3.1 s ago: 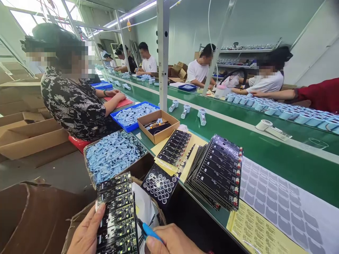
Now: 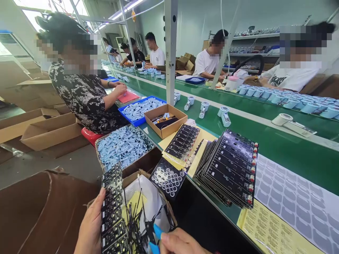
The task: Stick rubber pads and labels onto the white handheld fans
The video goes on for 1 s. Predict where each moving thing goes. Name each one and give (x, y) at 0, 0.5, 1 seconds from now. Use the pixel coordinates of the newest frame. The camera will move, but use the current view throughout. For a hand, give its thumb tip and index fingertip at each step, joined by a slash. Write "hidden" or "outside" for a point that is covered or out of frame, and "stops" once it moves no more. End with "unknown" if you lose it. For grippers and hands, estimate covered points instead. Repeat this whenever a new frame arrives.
black circuit board panel: (113, 214) (125, 211) (128, 210)
blue-handled cutters: (155, 238) (152, 215) (155, 212)
left hand: (105, 190)/(109, 188) (116, 194)/(124, 187) (120, 194)/(123, 190)
right hand: (159, 232)/outside (150, 223)/(158, 247) (151, 216)/(158, 235)

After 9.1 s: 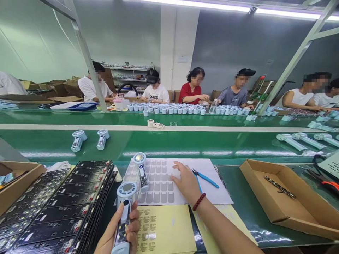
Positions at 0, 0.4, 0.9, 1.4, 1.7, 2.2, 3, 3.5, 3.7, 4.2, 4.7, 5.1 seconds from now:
white handheld fan: (125, 212) (125, 215) (125, 217) (126, 216) (129, 220) (132, 224) (132, 224) (134, 224) (139, 217) (159, 195) (165, 172) (167, 140)
grey rubber pad: hidden (155, 204) (128, 240) (128, 238) (129, 246) hidden hidden hidden hidden hidden hidden hidden
left hand: (127, 211)/(136, 203) (130, 207)/(134, 202) (133, 203)/(134, 204) (132, 205)/(134, 204) (134, 211)/(137, 205) (147, 229)/(142, 210) (145, 229)/(142, 212) (147, 226)/(143, 214) (149, 211)/(147, 210) (148, 186)/(156, 183) (168, 173)/(168, 170) (168, 136)/(167, 137)
right hand: (173, 177)/(171, 165) (157, 196)/(161, 181) (130, 243)/(139, 211) (130, 242)/(136, 214) (134, 231)/(151, 193) (176, 220)/(174, 226) (161, 212)/(161, 216) (161, 212)/(161, 216) (163, 213)/(165, 218) (163, 218)/(165, 222) (183, 184)/(181, 188) (184, 191)/(183, 196)

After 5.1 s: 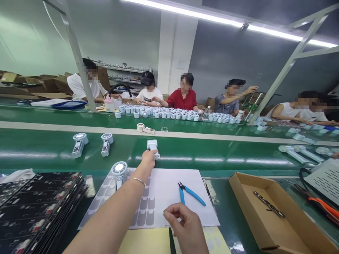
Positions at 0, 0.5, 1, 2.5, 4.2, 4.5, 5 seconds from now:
white handheld fan: (153, 148) (176, 157) stops
white handheld fan: (119, 175) (120, 178) (119, 181) (90, 247) (123, 216) (135, 200) (154, 147)
left hand: (156, 143)/(155, 144) (129, 182)/(119, 174) (126, 195)/(123, 188) (109, 222)/(106, 228) (122, 203)/(124, 200) (135, 191)/(141, 189) (158, 143)/(156, 144)
right hand: (165, 211)/(164, 217) (160, 208)/(152, 188) (158, 207)/(150, 190) outside/(109, 239) (128, 242)/(127, 246) (147, 210)/(145, 216) (159, 223)/(149, 202)

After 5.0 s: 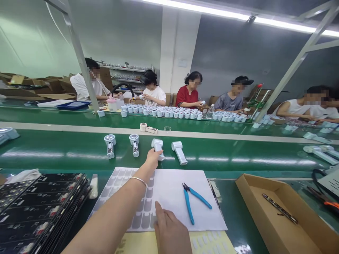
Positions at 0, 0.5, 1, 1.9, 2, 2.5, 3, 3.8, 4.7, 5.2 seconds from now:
white handheld fan: (158, 148) (160, 158) stops
white handheld fan: (135, 145) (137, 142) (132, 195) outside outside outside outside outside (142, 177) (159, 154)
left hand: (161, 143)/(160, 144) (141, 141)/(136, 141) (134, 194)/(145, 190) (114, 229)/(113, 230) (114, 227)/(112, 230) (112, 231)/(115, 230) (114, 235)/(116, 233) (126, 236)/(128, 225) (144, 172)/(149, 172) (154, 141)/(149, 138)
right hand: (164, 225)/(153, 204) (164, 218)/(155, 202) (163, 214)/(163, 199) outside/(123, 247) outside/(122, 245) outside/(117, 250) (134, 252)/(140, 229) outside (161, 181)/(159, 181) (155, 177)/(155, 162)

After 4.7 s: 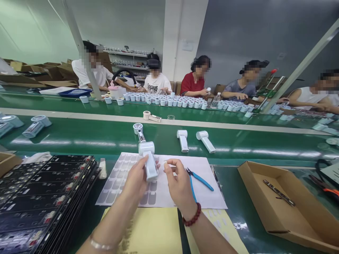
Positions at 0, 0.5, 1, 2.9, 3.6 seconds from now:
white handheld fan: (149, 159) (165, 138) stops
white handheld fan: (139, 132) (139, 132) (137, 128) (122, 221) (118, 219)
left hand: (149, 157)/(154, 157) (158, 129)/(153, 126) (146, 130)/(142, 130) (131, 205)/(133, 205) (134, 218)/(134, 210)
right hand: (166, 165)/(163, 165) (159, 162)/(159, 149) (158, 158)/(159, 149) (130, 237)/(157, 194) (143, 250)/outside

